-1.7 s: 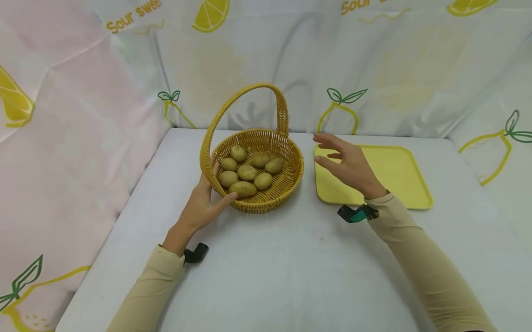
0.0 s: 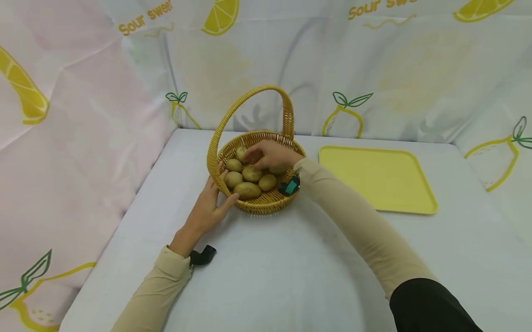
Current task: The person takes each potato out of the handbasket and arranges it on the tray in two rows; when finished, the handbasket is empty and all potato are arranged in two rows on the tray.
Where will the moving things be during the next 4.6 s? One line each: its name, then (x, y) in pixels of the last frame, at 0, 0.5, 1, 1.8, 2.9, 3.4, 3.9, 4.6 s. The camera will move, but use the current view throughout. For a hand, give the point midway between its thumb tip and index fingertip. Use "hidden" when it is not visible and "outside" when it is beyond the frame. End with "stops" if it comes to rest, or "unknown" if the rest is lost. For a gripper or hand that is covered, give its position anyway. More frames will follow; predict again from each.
potato: (252, 174) (251, 175) (251, 166) (270, 150) (328, 146) (333, 152) stops
right hand: (243, 164) (243, 175) (241, 165) (261, 151) (321, 146) (327, 150) (325, 153) (325, 142)

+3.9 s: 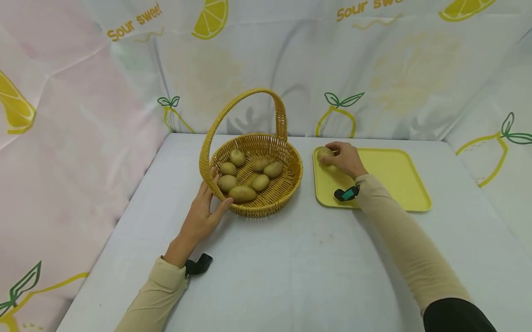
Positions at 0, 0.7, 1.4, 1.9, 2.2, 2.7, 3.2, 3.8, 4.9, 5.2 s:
potato: (238, 159) (238, 159) (238, 159) (238, 159) (238, 159) (238, 159) (238, 158) (242, 161) (240, 147) (244, 146)
right hand: (319, 153) (318, 143) (278, 135) (252, 143) (244, 147) (236, 150) (232, 155) (231, 158) (231, 147) (232, 147)

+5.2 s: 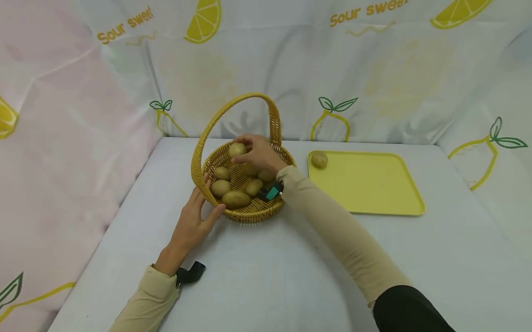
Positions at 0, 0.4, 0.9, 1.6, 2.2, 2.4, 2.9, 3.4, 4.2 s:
potato: (238, 151) (243, 153) (256, 155) (278, 156) (304, 151) (311, 149) (329, 149) (336, 154) (337, 160)
right hand: (226, 151) (232, 153) (246, 155) (270, 156) (296, 148) (304, 147) (323, 146) (332, 151) (333, 157)

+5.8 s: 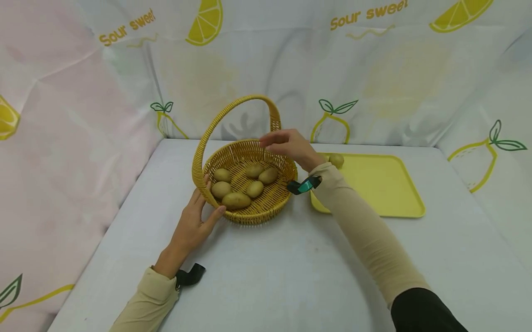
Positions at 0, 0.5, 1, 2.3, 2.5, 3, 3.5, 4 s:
potato: (254, 171) (254, 171) (254, 171) (251, 165) (250, 162) (254, 158) (264, 154) (281, 152)
right hand: (259, 143) (243, 152) (245, 164) (244, 163) (244, 161) (248, 156) (256, 154) (273, 151)

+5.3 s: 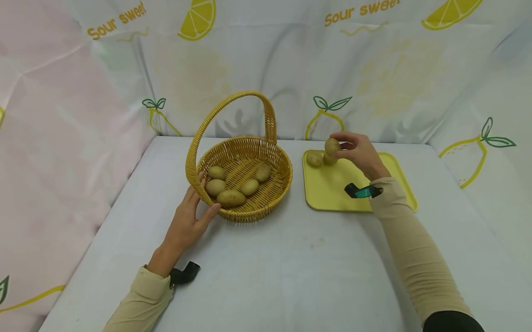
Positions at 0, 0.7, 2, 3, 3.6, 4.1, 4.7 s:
potato: (332, 148) (347, 156) stops
right hand: (327, 146) (343, 153) (345, 154) (302, 143) (269, 146) (252, 152) (242, 163)

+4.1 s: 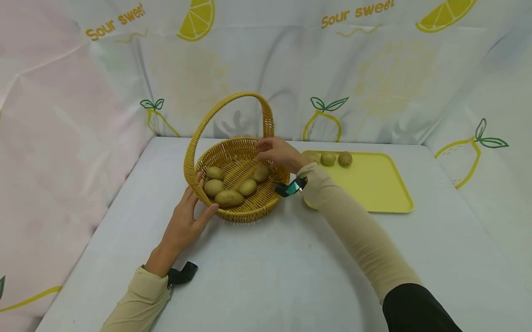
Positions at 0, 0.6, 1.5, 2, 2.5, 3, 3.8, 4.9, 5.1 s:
potato: (261, 173) (255, 174) (250, 173) (248, 173) (249, 165) (257, 157) (280, 152) (326, 146) (333, 145)
right hand: (250, 152) (240, 163) (245, 171) (242, 173) (241, 165) (248, 159) (271, 153) (318, 146) (326, 145)

